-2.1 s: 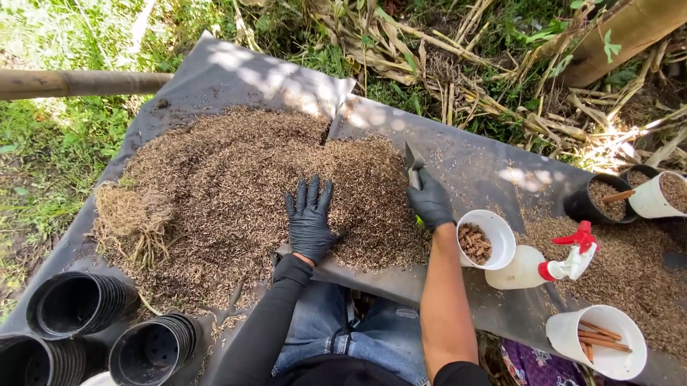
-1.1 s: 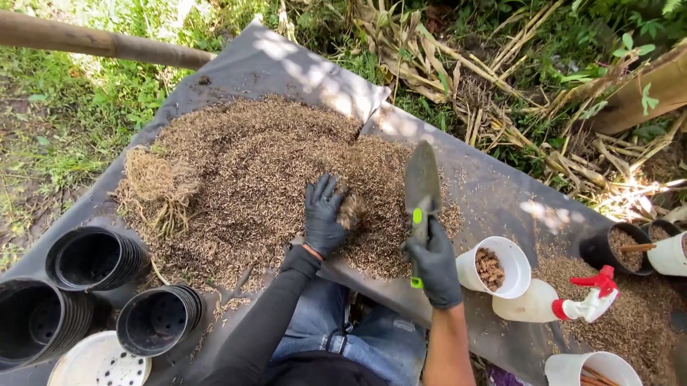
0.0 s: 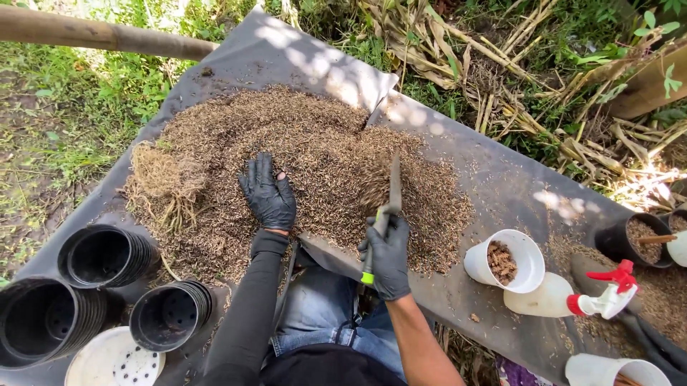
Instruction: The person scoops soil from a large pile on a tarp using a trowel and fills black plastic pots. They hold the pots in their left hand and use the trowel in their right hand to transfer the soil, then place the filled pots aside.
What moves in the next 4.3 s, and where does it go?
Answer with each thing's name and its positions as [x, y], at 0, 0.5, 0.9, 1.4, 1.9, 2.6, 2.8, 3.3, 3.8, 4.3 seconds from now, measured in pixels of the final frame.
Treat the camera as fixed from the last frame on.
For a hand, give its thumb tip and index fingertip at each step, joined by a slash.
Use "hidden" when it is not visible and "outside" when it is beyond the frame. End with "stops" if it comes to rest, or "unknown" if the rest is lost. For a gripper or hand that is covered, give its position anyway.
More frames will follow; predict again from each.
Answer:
metal trowel with green and black handle: [391, 207] [298, 162] [393, 204] [416, 203] [337, 167] [388, 222] [405, 252] [327, 181] [384, 225] [388, 279]
left hand: [283, 173]/[267, 153] [281, 178]/[253, 155] [292, 180]/[264, 154] [289, 178]/[264, 151] [286, 178]/[260, 152] stops
right hand: [368, 224]/[383, 213] [296, 196]/[308, 174] [369, 225]/[376, 217] [393, 218]/[390, 220] [318, 187]/[318, 194] [354, 252]/[365, 239] [370, 256]/[371, 259] [302, 202]/[313, 196] [381, 260]/[396, 245] [401, 292]/[402, 275]

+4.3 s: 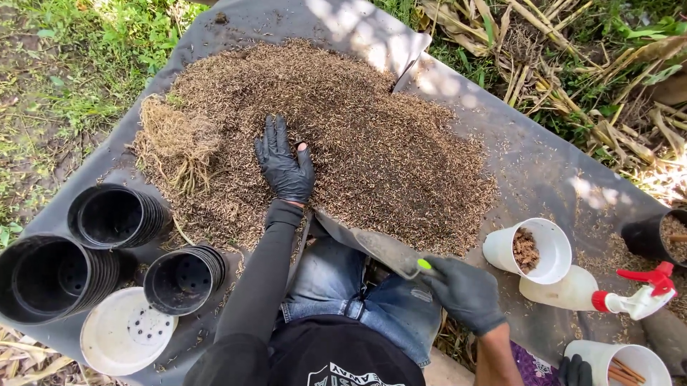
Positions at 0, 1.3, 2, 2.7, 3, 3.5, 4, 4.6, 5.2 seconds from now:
metal trowel with green and black handle: [406, 261] [408, 246] [465, 212] [466, 246] [468, 251] [460, 215] [473, 192] [468, 158] [450, 129]
right hand: [419, 275]/[420, 258] [427, 258]/[429, 242] [470, 241]/[456, 240] [462, 274]/[435, 275] [439, 268]/[451, 257] [440, 234]/[445, 229] [458, 209]/[455, 206] [467, 185]/[464, 174] [448, 161]/[451, 145]

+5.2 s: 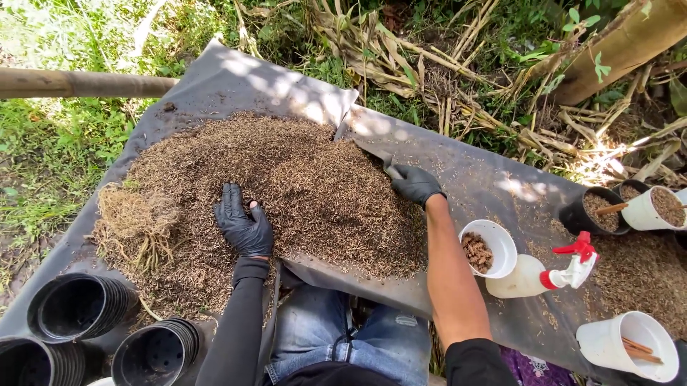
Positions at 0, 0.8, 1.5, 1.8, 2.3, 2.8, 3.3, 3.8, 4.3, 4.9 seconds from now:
metal trowel with green and black handle: [383, 161] [352, 186] [259, 188] [326, 186] [332, 205] [343, 227] [325, 208] [354, 251] [409, 231] [400, 232]
left hand: [255, 206]/[235, 184] [254, 206]/[234, 184] [250, 204]/[216, 188] [257, 206]/[226, 184] stops
right hand: [389, 188]/[389, 174] [368, 213]/[367, 189] [280, 216]/[276, 194] [317, 227]/[321, 212] [308, 233]/[318, 225] [342, 256]/[351, 241] [332, 230]/[339, 222] [366, 270]/[369, 255] [397, 246]/[398, 245] [388, 247]/[384, 252]

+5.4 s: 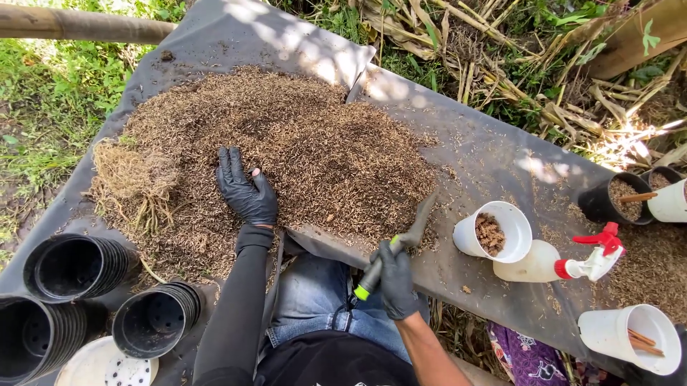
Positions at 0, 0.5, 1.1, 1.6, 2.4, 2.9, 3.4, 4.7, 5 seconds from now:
metal trowel with green and black handle: [408, 236] [430, 204] [417, 198] [430, 202] [430, 202] [430, 202] [430, 202] [381, 256] [351, 245]
small black plastic pot: [150, 323] [150, 323] [150, 323] [150, 323] [150, 323] [162, 313] [117, 317] [268, 229] [261, 244]
left hand: [255, 171]/[232, 144] [253, 171]/[229, 145] [336, 219]/[330, 208] [343, 229]/[344, 218] [300, 278]/[304, 260] [201, 319]/[108, 302] [142, 330]/[31, 306] [295, 244]/[209, 218] [290, 260]/[208, 233]
right hand: [382, 237]/[375, 251] [406, 224]/[426, 222] [418, 228]/[433, 214] [397, 236]/[396, 225] [518, 233]/[517, 215] [488, 217]/[488, 216] [486, 221]/[486, 214] [407, 269]/[397, 247] [374, 258]/[362, 237]

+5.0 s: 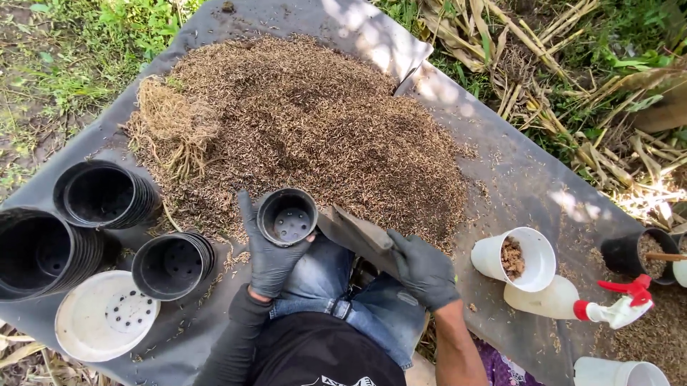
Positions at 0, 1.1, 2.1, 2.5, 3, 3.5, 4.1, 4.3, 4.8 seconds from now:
metal trowel with green and black handle: [374, 238] [436, 236] [465, 246] [439, 279] [442, 252] [429, 212] [420, 212] [448, 211] [441, 263]
small black plastic pot: [288, 217] [362, 219] [360, 212] [362, 214] [362, 215] [365, 216] [365, 217] [366, 217] [357, 214]
left hand: [315, 239]/[243, 192] [379, 233]/[346, 192] [374, 230]/[337, 192] [378, 233]/[339, 193] [380, 236]/[340, 190] [382, 235]/[349, 189] [383, 237]/[355, 187] [380, 242]/[349, 189] [373, 235]/[340, 189]
right hand: [393, 256]/[386, 233] [456, 254]/[452, 231] [475, 253]/[478, 243] [446, 288]/[446, 275] [456, 267]/[457, 246] [455, 223]/[435, 213] [442, 223]/[423, 210] [470, 237]/[465, 210] [456, 283]/[457, 261]

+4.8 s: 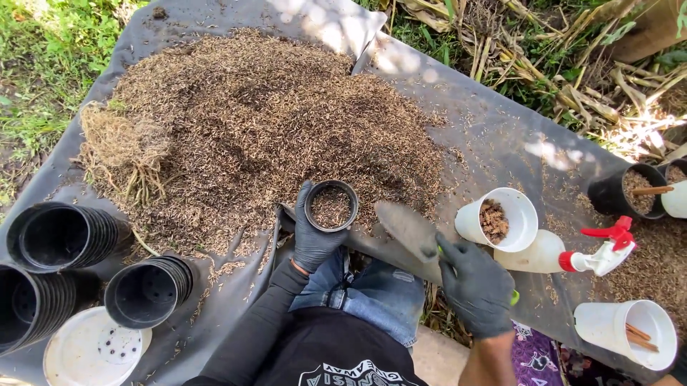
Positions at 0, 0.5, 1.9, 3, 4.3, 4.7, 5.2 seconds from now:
metal trowel with green and black handle: [421, 240] [392, 229] [390, 206] [385, 223] [393, 204] [387, 207] [405, 194]
small black plastic pot: [331, 206] [328, 207] [340, 210] [310, 207] [341, 209] stops
left hand: [349, 225]/[305, 184] [346, 225]/[304, 183] [359, 230]/[326, 190] [332, 227]/[279, 184] [358, 229]/[326, 180] stops
right hand: [438, 258]/[437, 235] [407, 243]/[403, 221] [419, 215]/[396, 206] [400, 241]/[395, 215] [415, 212]/[401, 202] [405, 210]/[396, 204] [439, 204]/[418, 187]

